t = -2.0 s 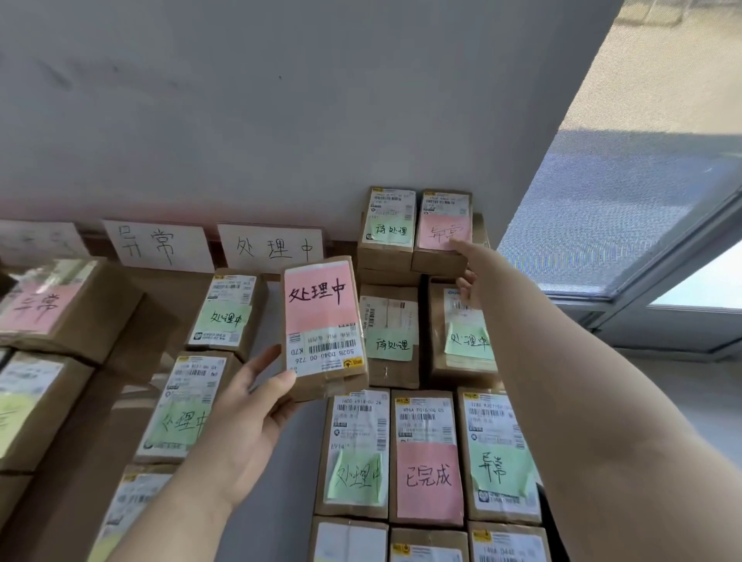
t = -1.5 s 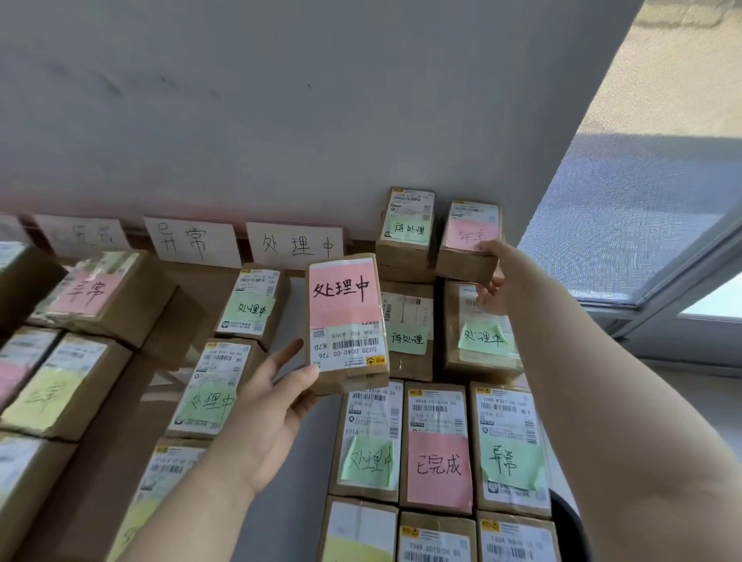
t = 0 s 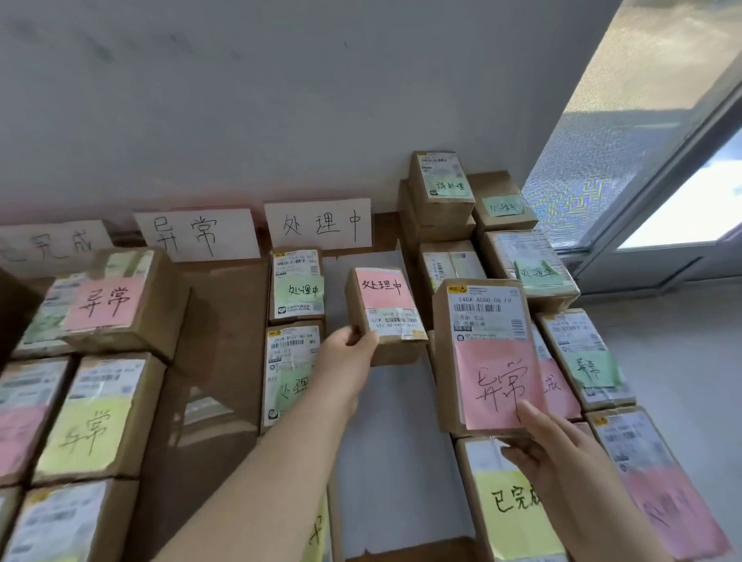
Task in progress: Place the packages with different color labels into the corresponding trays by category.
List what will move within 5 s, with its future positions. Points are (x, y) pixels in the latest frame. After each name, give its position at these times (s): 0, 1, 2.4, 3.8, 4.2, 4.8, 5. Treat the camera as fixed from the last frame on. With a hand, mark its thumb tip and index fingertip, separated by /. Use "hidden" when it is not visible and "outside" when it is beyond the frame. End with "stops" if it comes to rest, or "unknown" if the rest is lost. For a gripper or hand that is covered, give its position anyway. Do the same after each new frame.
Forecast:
box with pink 处理中 note at top: (386, 311) (386, 279) stops
box with pink 异常 note: (488, 356) (484, 313) (353, 498) (202, 406) (213, 395) (230, 306) (228, 298)
left hand: (376, 332)/(379, 326) (381, 321)/(382, 277) outside/(264, 528) (172, 479)/(167, 404) (175, 491)/(197, 425) (212, 367)/(221, 324) (213, 350)/(219, 309)
right hand: (533, 432)/(492, 408) (526, 367)/(487, 361) outside (206, 445)/(221, 389) (193, 522)/(211, 480) (220, 363)/(227, 324) (221, 348)/(230, 314)

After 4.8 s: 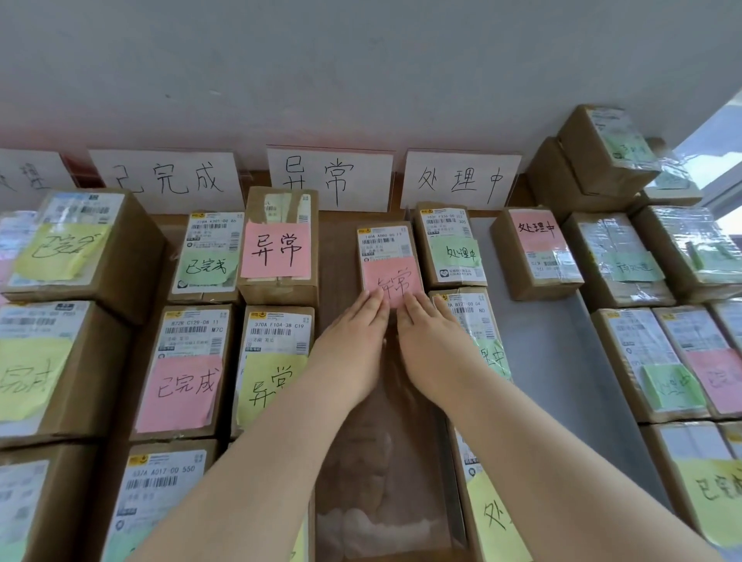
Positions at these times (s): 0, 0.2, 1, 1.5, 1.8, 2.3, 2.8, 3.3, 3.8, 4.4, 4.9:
box with yellow 已完成 note: (704, 489) (704, 489) (704, 489) (704, 489) (704, 489) (711, 505) outside (710, 547) outside outside outside
box with pink 处理中 note at bottom: outside outside outside outside outside outside outside outside outside outside (737, 549)
left hand: (383, 328)/(387, 284) (388, 312)/(388, 267) outside outside outside outside outside outside outside outside outside
right hand: (402, 326)/(398, 284) (405, 311)/(403, 274) outside outside outside outside outside outside outside outside outside

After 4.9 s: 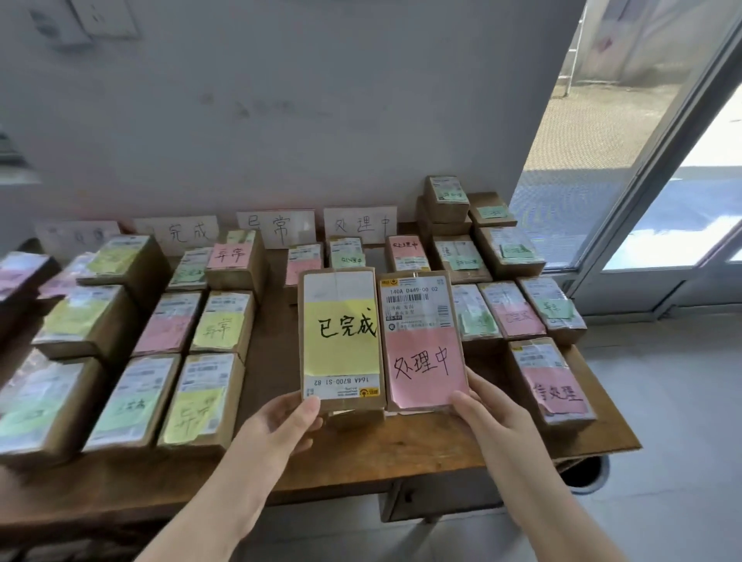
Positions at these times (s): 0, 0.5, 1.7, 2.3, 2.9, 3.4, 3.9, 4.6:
box with yellow 已完成 note: (341, 340) (288, 351) (334, 310) (321, 306) (313, 302) (237, 302) (180, 339) (138, 360)
box with pink 处理中 note at bottom: (422, 341) (354, 353) (418, 317) (418, 312) (421, 304) stops
left hand: (317, 398)/(318, 391) (242, 393)/(254, 404) (322, 326)/(330, 338) (314, 324)/(319, 336) (297, 321)/(303, 333) (185, 329)/(195, 316) (107, 365)/(134, 353) (79, 395)/(94, 373)
right hand: (447, 393)/(445, 359) (364, 398)/(374, 387) (421, 348)/(422, 312) (406, 367)/(413, 336) (374, 304)/(372, 283) (219, 340)/(245, 295) (143, 389)/(179, 339) (123, 401)/(155, 352)

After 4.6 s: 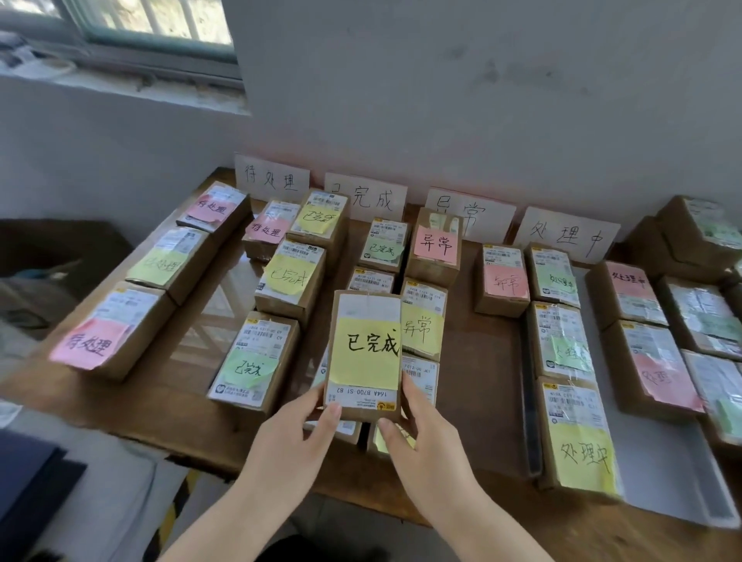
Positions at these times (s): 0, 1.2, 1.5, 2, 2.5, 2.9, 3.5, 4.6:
box with yellow 已完成 note: (365, 353) (251, 350) stops
left hand: (341, 395)/(342, 367) (214, 385)/(213, 327) (206, 399)/(213, 347) (216, 393)/(224, 346) (426, 458)/(427, 402) (543, 506)/(533, 448) (547, 414)/(545, 385) outside
right hand: (379, 415)/(401, 360) (231, 393)/(268, 347) (226, 428)/(264, 376) (248, 389)/(286, 343) (459, 444)/(475, 386) (584, 502)/(591, 440) (653, 435)/(661, 393) outside

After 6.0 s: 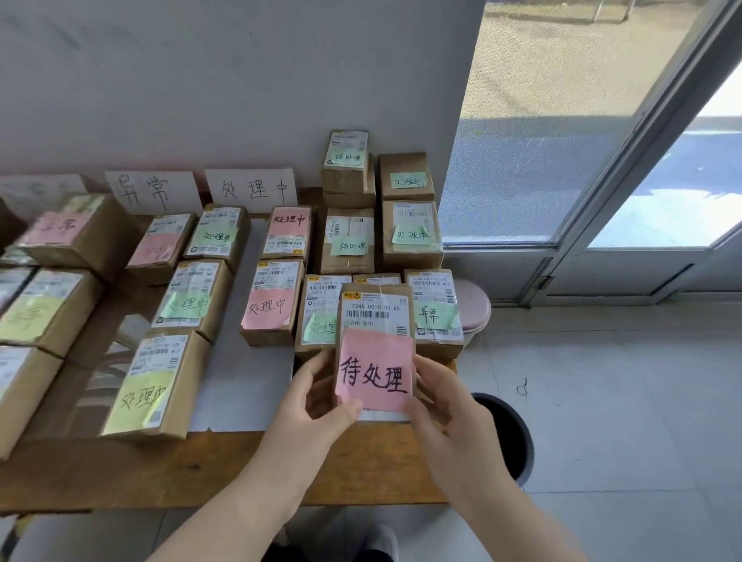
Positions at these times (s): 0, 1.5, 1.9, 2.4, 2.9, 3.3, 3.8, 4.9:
box with pink 待处理 note: (374, 351) (348, 319) (209, 302) outside outside outside outside outside
box with green 异常 note: (434, 309) (430, 316) (321, 306) (79, 366) (62, 366) (89, 305) (102, 335) (125, 309)
left hand: (375, 395)/(341, 344) (335, 361)/(321, 322) (166, 362)/(161, 309) outside outside outside outside outside
right hand: (403, 401)/(403, 357) (430, 357)/(454, 321) (319, 362)/(340, 310) (31, 447)/(71, 375) (1, 435)/(63, 368) (46, 355)/(90, 304) (78, 351)/(111, 329) (70, 353)/(80, 313)

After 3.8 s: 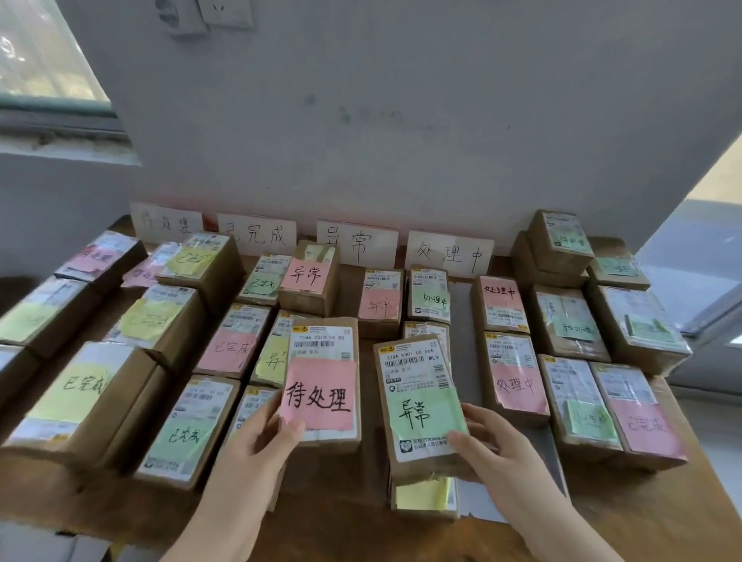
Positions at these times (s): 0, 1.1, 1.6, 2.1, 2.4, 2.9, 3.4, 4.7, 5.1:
box with pink 待处理 note: (321, 384) (196, 309) (170, 313) (122, 310) (121, 315) (82, 317) outside (80, 311) (79, 308)
box with green 异常 note: (420, 404) (369, 365) stops
left hand: (308, 417)/(295, 391) (174, 341)/(188, 317) (143, 348)/(171, 319) (124, 347)/(131, 319) (115, 362)/(127, 328) (66, 376)/(74, 328) outside (68, 365)/(94, 327) (45, 387)/(81, 344)
right hand: (444, 429)/(452, 405) (337, 407)/(339, 365) (254, 373)/(266, 340) (110, 372)/(179, 332) (116, 386)/(173, 335) (94, 402)/(127, 330) outside (61, 358)/(89, 326) (49, 370)/(76, 332)

